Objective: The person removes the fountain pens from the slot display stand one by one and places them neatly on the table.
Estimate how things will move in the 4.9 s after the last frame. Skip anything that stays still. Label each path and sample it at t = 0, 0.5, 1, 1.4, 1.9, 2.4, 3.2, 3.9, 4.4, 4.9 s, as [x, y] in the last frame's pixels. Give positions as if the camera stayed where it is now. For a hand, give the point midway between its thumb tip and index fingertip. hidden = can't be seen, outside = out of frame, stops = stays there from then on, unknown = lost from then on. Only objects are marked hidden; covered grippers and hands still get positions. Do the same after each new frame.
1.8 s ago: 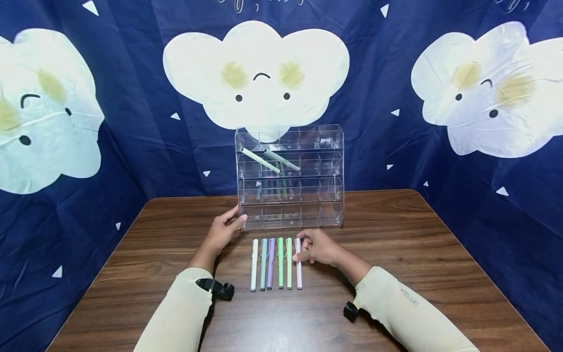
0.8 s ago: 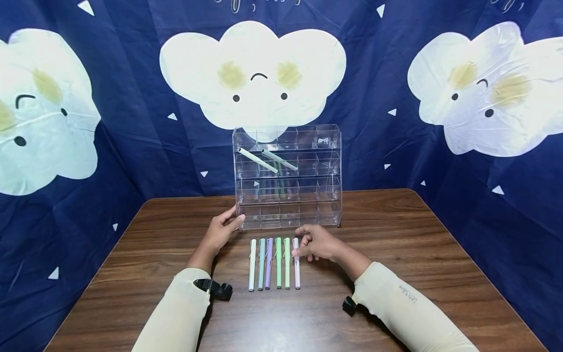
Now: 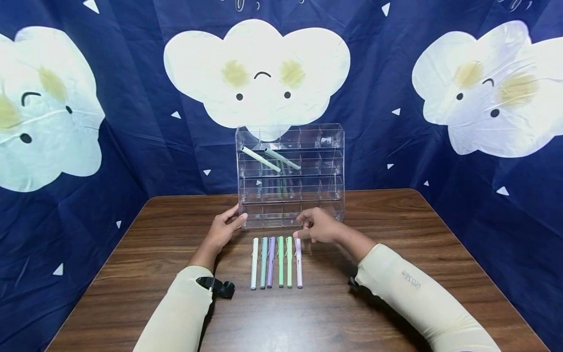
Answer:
teal fountain pen: [282, 159] [282, 159] [282, 159] [282, 159] [282, 159] [280, 158] [280, 159] [284, 152] [285, 146] [289, 139]
right hand: [288, 229] [284, 203] [279, 173] [278, 160] [276, 151] [273, 154] [268, 156] [272, 147] [276, 140] [278, 130]

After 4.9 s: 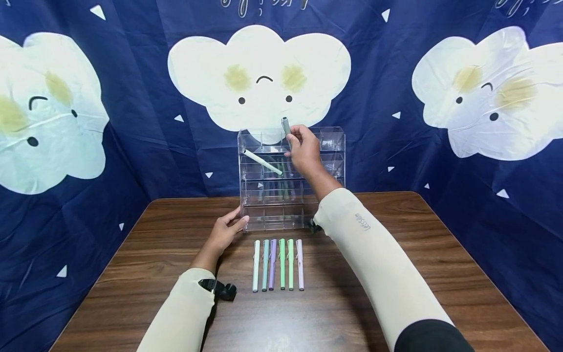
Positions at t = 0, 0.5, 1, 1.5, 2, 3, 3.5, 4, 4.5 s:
teal fountain pen: [290, 142] [291, 139] [293, 160] [296, 182] [297, 204] [311, 241] [309, 250] [309, 256] [310, 261]
right hand: [280, 133] [283, 134] [288, 144] [290, 163] [290, 186] [302, 227] [299, 236] [298, 243] [300, 247]

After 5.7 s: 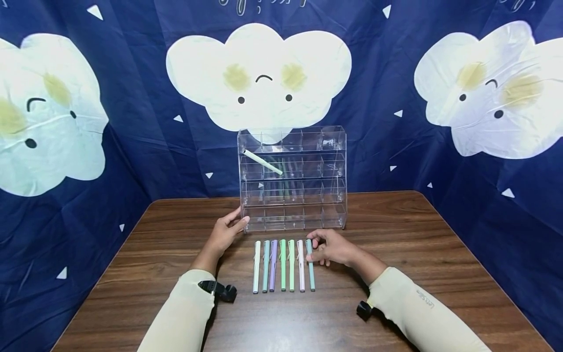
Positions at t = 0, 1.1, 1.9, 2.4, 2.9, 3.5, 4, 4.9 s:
right hand: [299, 250] [306, 246] [303, 225] [287, 201] [268, 174] [258, 160] [251, 159] [246, 162]

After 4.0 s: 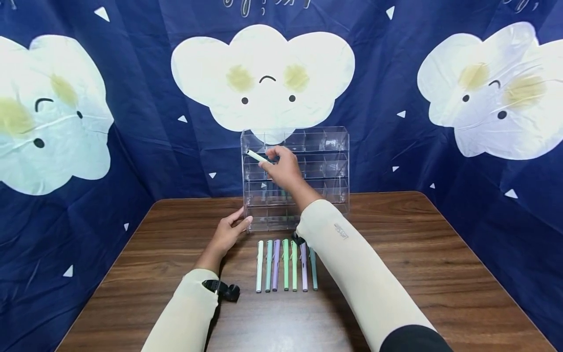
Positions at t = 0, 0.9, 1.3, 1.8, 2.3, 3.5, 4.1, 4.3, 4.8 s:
pale mint-white fountain pen: [266, 162] [266, 162] [267, 162] [268, 156] [268, 143] [304, 171] [307, 205] [312, 209] [321, 221]
right hand: [255, 159] [249, 162] [251, 161] [254, 153] [252, 139] [296, 165] [303, 183] [306, 191] [312, 204]

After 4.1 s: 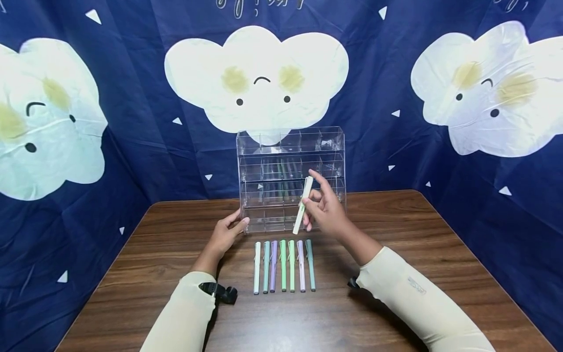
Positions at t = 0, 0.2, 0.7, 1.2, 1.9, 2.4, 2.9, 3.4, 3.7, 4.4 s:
pale mint-white fountain pen: [303, 205] [308, 210] [317, 222] [319, 231] [320, 248] [320, 257] [320, 261] stops
right hand: [299, 184] [302, 192] [309, 204] [310, 216] [309, 235] [309, 243] [309, 246] stops

